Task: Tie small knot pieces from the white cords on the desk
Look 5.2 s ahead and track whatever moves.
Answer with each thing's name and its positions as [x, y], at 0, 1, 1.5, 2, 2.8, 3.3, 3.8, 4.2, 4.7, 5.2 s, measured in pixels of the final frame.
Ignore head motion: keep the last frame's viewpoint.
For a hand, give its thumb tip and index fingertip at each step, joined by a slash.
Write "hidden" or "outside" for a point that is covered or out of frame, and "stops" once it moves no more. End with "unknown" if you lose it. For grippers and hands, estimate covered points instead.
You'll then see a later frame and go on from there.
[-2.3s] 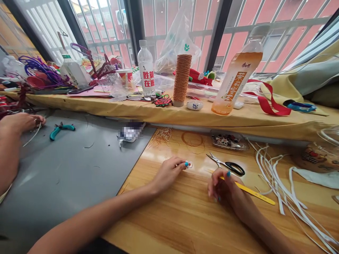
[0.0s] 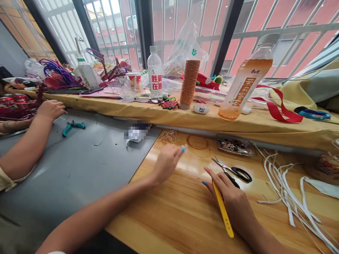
yellow tweezers: [221, 206] [245, 195] [242, 192] [236, 198] [236, 200] [235, 194] [235, 193] [234, 194] [233, 207] [237, 199]
small white knot piece: [184, 149] [199, 187] [200, 187] [199, 188] [201, 189] [200, 188] [200, 188] [201, 188] [200, 188] [196, 186]
left hand: [182, 151]/[182, 159] [197, 181]/[203, 176] [197, 186]/[202, 186] [195, 186]/[199, 188] [198, 186]/[197, 188] [193, 186]/[200, 191] [193, 188]/[200, 192] [193, 186]/[201, 190] [195, 190]/[200, 191] [199, 194]/[200, 185]
right hand: [208, 184]/[203, 169] [219, 176]/[218, 175] [215, 175]/[212, 172] [209, 181]/[205, 179] [209, 182]/[204, 175] [208, 178]/[201, 174] [208, 177]/[201, 178] [208, 179]/[201, 175] [207, 183]/[199, 180] [209, 182]/[204, 173]

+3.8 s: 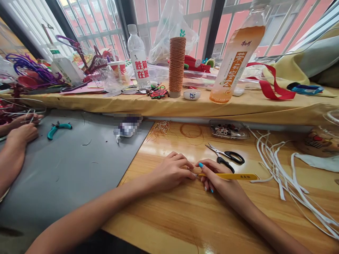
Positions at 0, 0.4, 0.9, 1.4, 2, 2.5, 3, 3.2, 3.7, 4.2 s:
yellow tweezers: [228, 176] [228, 177] [226, 189] [230, 182] [229, 183] [228, 188] [228, 186] [234, 182] [228, 183] [226, 174]
left hand: [187, 175]/[195, 179] [187, 174]/[196, 177] [189, 177]/[194, 178] [193, 180]/[194, 172] [191, 179]/[194, 179] [195, 179]/[194, 179] [188, 175]/[195, 180] [184, 167]/[195, 169] [193, 175]/[195, 176] [191, 174]/[194, 178]
right hand: [201, 164]/[195, 166] [201, 165]/[195, 162] [200, 170]/[192, 167] [202, 168]/[197, 160] [204, 169]/[199, 162] [200, 173]/[195, 169] [203, 171]/[196, 167] [208, 167]/[203, 163] [203, 170]/[197, 166] [202, 166]/[197, 164]

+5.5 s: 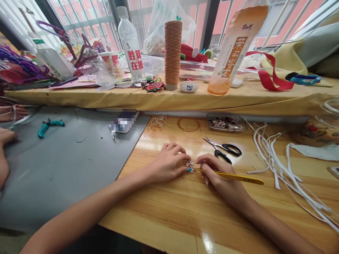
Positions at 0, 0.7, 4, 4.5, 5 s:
yellow tweezers: [230, 176] [223, 176] [171, 135] stops
small white knot piece: [190, 166] [192, 159] hidden hidden hidden
left hand: [189, 169]/[192, 161] [186, 156]/[196, 150] [164, 144]/[167, 142] [165, 144]/[168, 141] [197, 170]/[199, 166]
right hand: [201, 164]/[197, 165] [196, 163]/[194, 172] unknown

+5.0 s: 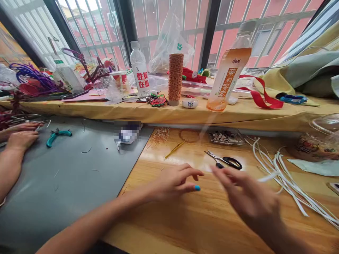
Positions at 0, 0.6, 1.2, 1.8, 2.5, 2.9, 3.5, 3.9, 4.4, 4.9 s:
white cord: [233, 173] [207, 159] [188, 170] [195, 201] [191, 175] [196, 165] [202, 194] [195, 207] [192, 209] [194, 211]
left hand: [200, 183]/[201, 179] [190, 166]/[192, 175] [194, 187]/[196, 175] [193, 196]/[188, 195] [181, 156]/[183, 162] [184, 161]/[184, 167] [195, 179]/[194, 177] [196, 174]/[194, 175] [192, 174]/[189, 175] [189, 175]/[190, 176]
right hand: [228, 182]/[213, 166] [202, 184]/[189, 175] [195, 207]/[194, 207] [200, 186]/[190, 171] [206, 174]/[206, 178] [211, 167]/[205, 167] [206, 167]/[202, 175] [195, 175]/[197, 190] [196, 178]/[193, 187] [193, 181]/[184, 182]

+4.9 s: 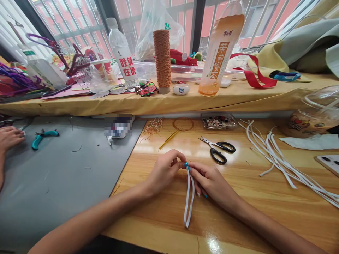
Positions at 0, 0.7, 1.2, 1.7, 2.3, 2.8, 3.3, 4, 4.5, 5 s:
white cord: [190, 196] [190, 181] [179, 158] [178, 149] [185, 154] [189, 163] [189, 164] [189, 165] [188, 170] [190, 160]
left hand: [183, 162]/[184, 164] [179, 152]/[177, 152] [170, 140]/[165, 140] [166, 138]/[165, 134] [173, 150]/[178, 144] [183, 165]/[188, 161] [185, 163]/[189, 163] [184, 166]/[186, 166] [186, 170]/[188, 174] [181, 161]/[188, 162]
right hand: [187, 168]/[179, 170] [182, 174]/[175, 173] [183, 176]/[184, 187] [195, 163]/[191, 169] [198, 157]/[193, 157] [192, 162]/[194, 172] [195, 163]/[193, 171] [198, 170]/[188, 164] [195, 174]/[190, 174] [198, 158]/[192, 157]

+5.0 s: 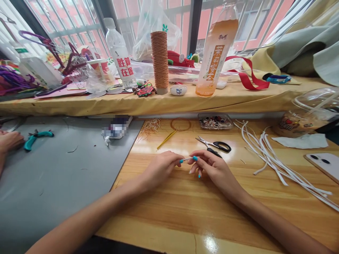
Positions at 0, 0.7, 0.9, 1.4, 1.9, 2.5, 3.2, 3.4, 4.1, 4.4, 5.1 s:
white cord: [187, 159] [186, 160] [186, 161] [186, 165] [193, 158] [194, 158] [188, 172] [188, 174] [189, 186] [190, 186] [200, 185]
left hand: [178, 160]/[186, 162] [182, 165]/[182, 167] [183, 162]/[184, 161] [187, 168]/[188, 161] [186, 168]/[190, 159] [185, 172]/[194, 161] [183, 167]/[189, 168] [183, 167]/[188, 166] [178, 164]/[187, 160] [178, 163]/[188, 159] [178, 165]/[178, 163]
right hand: [195, 157]/[189, 156] [196, 152]/[191, 152] [198, 151]/[194, 152] [187, 161]/[181, 161] [194, 155]/[192, 164] [195, 155]/[186, 157] [189, 159]/[181, 158] [187, 161]/[181, 165] [184, 170]/[186, 180] [186, 168]/[192, 182] [186, 171]/[186, 181]

